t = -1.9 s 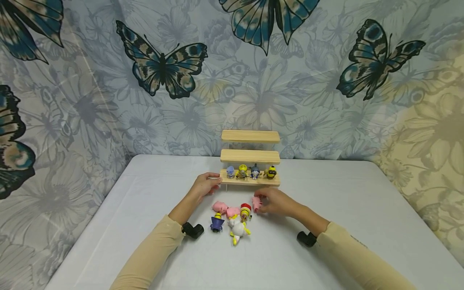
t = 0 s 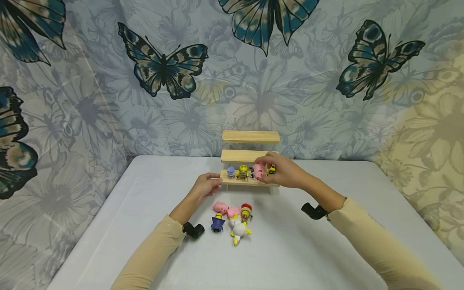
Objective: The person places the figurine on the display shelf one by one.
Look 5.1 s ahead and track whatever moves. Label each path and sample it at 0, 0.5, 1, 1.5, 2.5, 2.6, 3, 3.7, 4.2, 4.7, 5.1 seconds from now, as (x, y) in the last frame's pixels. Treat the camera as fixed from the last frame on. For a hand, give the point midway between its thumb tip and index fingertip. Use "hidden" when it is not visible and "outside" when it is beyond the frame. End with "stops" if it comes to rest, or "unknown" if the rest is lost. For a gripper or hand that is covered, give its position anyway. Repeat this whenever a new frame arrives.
pink pig figurine: (259, 171) (257, 164) (259, 159) (254, 156) (237, 152) (236, 151) (233, 151) stops
right hand: (264, 173) (264, 165) (265, 161) (260, 158) (242, 153) (240, 152) (237, 152) (235, 152) (230, 150) (238, 169) (247, 185)

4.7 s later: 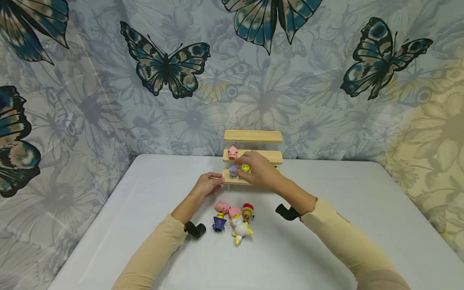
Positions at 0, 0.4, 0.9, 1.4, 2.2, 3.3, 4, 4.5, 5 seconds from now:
minion figurine with red crown: (248, 212) (248, 212) (248, 212) (248, 212) (247, 213) (248, 213) (248, 210) (251, 205) (253, 196)
right hand: (240, 169) (249, 186) (252, 198) (254, 209) (252, 220) (252, 217) (251, 216) (255, 209) (256, 202)

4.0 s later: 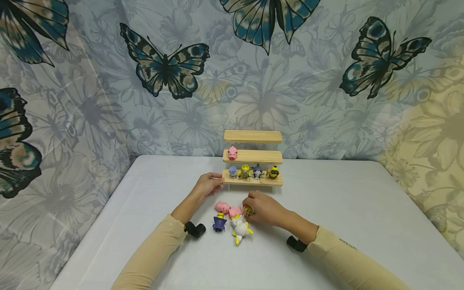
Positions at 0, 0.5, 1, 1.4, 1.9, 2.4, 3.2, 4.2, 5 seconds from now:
minion figurine with red crown: (248, 210) (251, 205) (253, 196) (255, 188) (255, 177) (255, 168) (255, 153) (248, 147) (248, 148)
right hand: (251, 215) (255, 209) (256, 202) (257, 192) (257, 179) (256, 170) (257, 156) (250, 145) (250, 148)

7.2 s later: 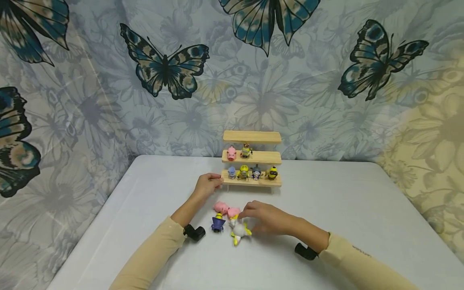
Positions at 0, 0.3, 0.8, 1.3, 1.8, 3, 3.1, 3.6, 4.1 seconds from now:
white and yellow long-eared figurine: (239, 230) (237, 230) (234, 230) (242, 224) (248, 205) (264, 158) (265, 155) (268, 150) (265, 149)
right hand: (251, 227) (249, 234) (245, 238) (250, 227) (259, 206) (277, 152) (278, 150) (279, 145) (277, 142)

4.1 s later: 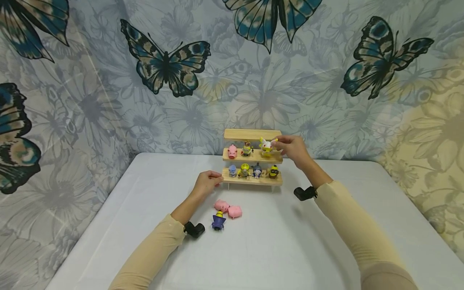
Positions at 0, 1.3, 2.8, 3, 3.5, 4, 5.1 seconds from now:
pink pig figurine: (235, 212) (235, 212) (235, 212) (235, 212) (235, 212) (236, 213) (244, 216)
right hand: (279, 141) (292, 137) (239, 202) (238, 204) (237, 208) (238, 211) (249, 221)

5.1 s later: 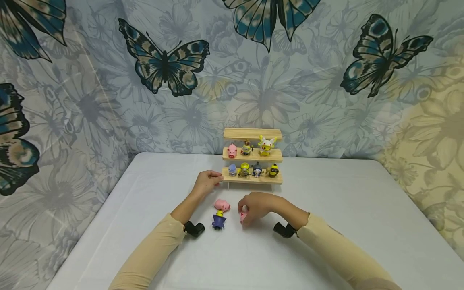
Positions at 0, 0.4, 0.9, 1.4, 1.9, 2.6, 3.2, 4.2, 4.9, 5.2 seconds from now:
pink pig figurine: (244, 215) (249, 209) (253, 193) (253, 172) (250, 157) (246, 139) (240, 130) (232, 129) stops
right hand: (249, 220) (254, 214) (257, 198) (256, 174) (253, 161) (250, 140) (244, 132) (237, 129) (237, 126) (232, 139)

